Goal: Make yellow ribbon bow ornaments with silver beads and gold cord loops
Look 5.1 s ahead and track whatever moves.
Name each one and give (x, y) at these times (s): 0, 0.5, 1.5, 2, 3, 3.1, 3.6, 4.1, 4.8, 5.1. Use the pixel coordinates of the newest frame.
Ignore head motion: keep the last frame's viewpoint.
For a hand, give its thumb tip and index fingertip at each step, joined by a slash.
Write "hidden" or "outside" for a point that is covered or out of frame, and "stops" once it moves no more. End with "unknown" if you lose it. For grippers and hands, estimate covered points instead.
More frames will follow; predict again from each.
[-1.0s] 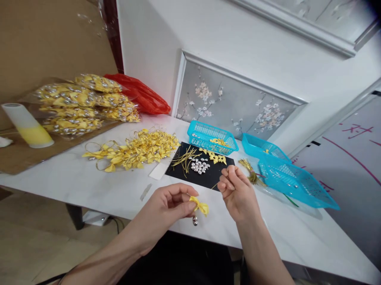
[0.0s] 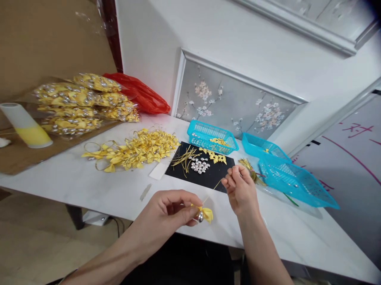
yellow ribbon bow: (204, 212) (202, 212) (200, 212) (199, 221) (200, 218) (201, 218) (203, 215) (201, 213) (198, 211) (200, 202)
silver bead: (200, 217) (202, 221) (202, 222) (200, 231) (199, 225) (200, 225) (200, 223) (197, 218) hidden hidden
sewing needle with thread: (227, 174) hidden hidden (234, 196) hidden hidden hidden hidden hidden hidden
left hand: (203, 207)/(204, 209) (203, 210)/(208, 215) (207, 221)/(205, 210) (205, 224)/(204, 220) (207, 228)/(208, 215) (207, 229)/(208, 213) (203, 212)/(204, 214) (204, 220)/(200, 213) (197, 210)/(203, 201) (201, 205)/(203, 191)
right hand: (232, 165)/(235, 170) (211, 212)/(208, 226) (210, 213)/(207, 227) (244, 190)/(246, 174) (219, 212)/(210, 211) (215, 221)/(212, 230) (211, 212)/(210, 229) (209, 213)/(209, 230) (205, 206)/(201, 216) (209, 201)/(206, 212)

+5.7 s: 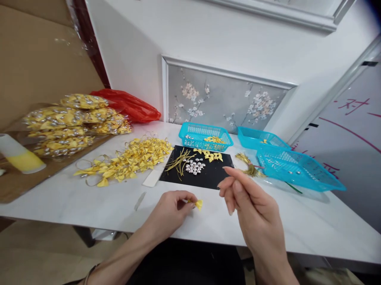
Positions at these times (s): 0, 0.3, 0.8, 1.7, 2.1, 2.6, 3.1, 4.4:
yellow ribbon bow: (197, 204) (194, 202) (190, 198) stops
gold cord: hidden hidden hidden hidden (193, 154) (193, 180) (193, 210) (195, 235)
sewing needle with thread: (220, 188) (218, 187) (212, 192) hidden hidden (214, 180) (207, 196) (204, 183)
left hand: (193, 204)/(198, 206) (190, 199)/(195, 201) (181, 160)/(179, 158) (181, 147)/(180, 143) (190, 160)/(192, 161) (196, 195)/(209, 197) (188, 213)/(186, 216) (190, 221)/(208, 224)
right hand: (236, 185)/(228, 170) (230, 183)/(225, 181) (215, 193)/(211, 195) (220, 192)/(213, 189) (218, 192)/(210, 187) (215, 182)/(209, 188) (210, 195)/(205, 199) (205, 183)/(205, 190)

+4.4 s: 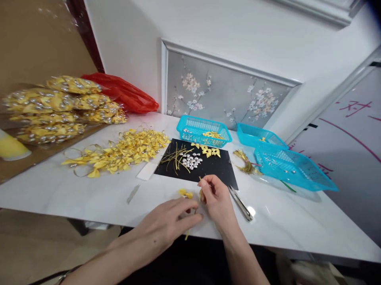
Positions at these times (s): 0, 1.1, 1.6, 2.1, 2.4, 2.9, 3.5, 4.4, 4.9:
gold cord: (188, 231) (191, 212) (187, 218) (185, 218) (184, 220) (189, 220) (183, 224) (191, 217) (189, 219)
left hand: (184, 218)/(202, 221) (190, 199)/(186, 215) (193, 208)/(180, 227) (189, 211)/(177, 228) (190, 215)/(179, 230) (191, 218)/(190, 236) (192, 231)/(188, 248) (189, 210)/(193, 218) (187, 211)/(192, 219)
right hand: (201, 179)/(201, 186) (200, 202)/(190, 194) (197, 209)/(184, 193) (194, 211)/(179, 195) (191, 214)/(177, 199) (199, 216)/(187, 217) (194, 218)/(178, 224) (201, 212)/(190, 213) (199, 211)/(188, 215)

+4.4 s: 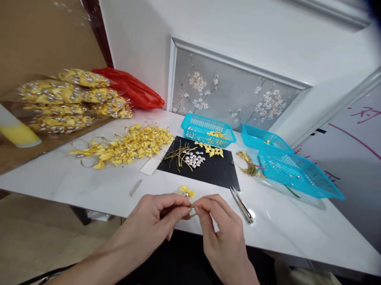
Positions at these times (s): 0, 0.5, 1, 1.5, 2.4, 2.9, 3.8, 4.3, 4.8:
yellow ribbon bow: (187, 191) (187, 191) (187, 191) (187, 191) (189, 191) (191, 195) (196, 199) (197, 198) (195, 202)
gold cord: (192, 213) (189, 215) (185, 218) (189, 215) (197, 209) (194, 210) (198, 220) (195, 216) (192, 220)
sewing needle with thread: hidden hidden hidden hidden (200, 202) (198, 200) hidden hidden (216, 188)
left hand: (190, 206)/(194, 214) (188, 207)/(192, 215) (183, 203)/(186, 215) (186, 209)/(191, 204) (186, 186)/(187, 192) (185, 189)/(185, 196) (190, 204)/(201, 208) (194, 199)/(199, 201) (192, 203)/(194, 196)
right hand: (202, 208)/(191, 209) (200, 208)/(190, 211) (197, 211)/(188, 207) (198, 208)/(190, 214) (206, 199)/(201, 207) (202, 200)/(197, 205) (209, 201)/(201, 204) (208, 201)/(199, 206) (224, 195)/(215, 190)

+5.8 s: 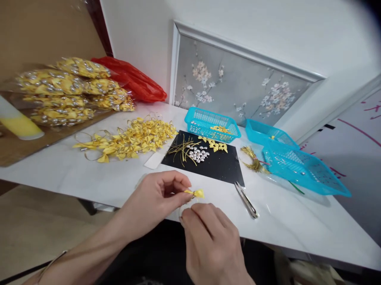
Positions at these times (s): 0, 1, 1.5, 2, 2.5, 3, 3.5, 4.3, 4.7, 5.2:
yellow ribbon bow: (195, 193) (195, 194) (194, 195) (194, 195) (195, 196) (194, 200) (194, 200) (193, 200) stops
silver bead: hidden (193, 199) (192, 203) (193, 203) (194, 205) (192, 208) (192, 208) (190, 210) (190, 211) hidden
gold cord: (183, 207) (192, 211) (191, 212) (192, 212) (189, 214) (186, 216) (186, 215) (185, 217) (186, 218) (186, 213)
left hand: (193, 195)/(192, 192) (196, 197)/(189, 193) (194, 198)/(188, 198) (194, 197)/(187, 196) (194, 200)/(187, 199) (191, 202)/(184, 201) (194, 203)/(186, 203) (191, 204)/(191, 210) (193, 205)/(191, 210) (183, 203)/(194, 210)
right hand: (191, 219)/(179, 218) (217, 205)/(203, 205) (213, 206)/(203, 203) (212, 204)/(203, 203) (211, 204)/(200, 208) (208, 202)/(198, 210) (207, 206)/(197, 210) (201, 204)/(192, 208) (198, 205)/(193, 210) (195, 201)/(193, 208)

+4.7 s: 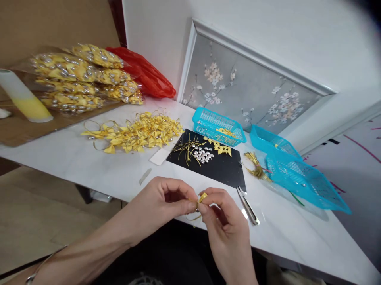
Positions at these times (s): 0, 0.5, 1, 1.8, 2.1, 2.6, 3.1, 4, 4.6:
yellow ribbon bow: (201, 199) (198, 198) (198, 199) (202, 195) (203, 197) (202, 194) (200, 195) (202, 194) (202, 190)
gold cord: (193, 216) (194, 211) (195, 211) (196, 212) (195, 209) (194, 206) (194, 208) (197, 205) (196, 201)
left hand: (201, 204)/(198, 208) (191, 201)/(201, 209) (198, 199)/(202, 208) (197, 200)/(204, 206) (197, 196)/(202, 206) (192, 192)/(201, 201) (194, 194)/(203, 203) (192, 195)/(202, 203) (199, 192)/(196, 192)
right hand: (205, 204)/(201, 209) (203, 200)/(201, 207) (203, 198)/(202, 204) (203, 197)/(203, 203) (208, 201)/(202, 192) (209, 198)/(202, 197) (210, 197)/(202, 202) (211, 196)/(203, 204) (217, 203)/(212, 204)

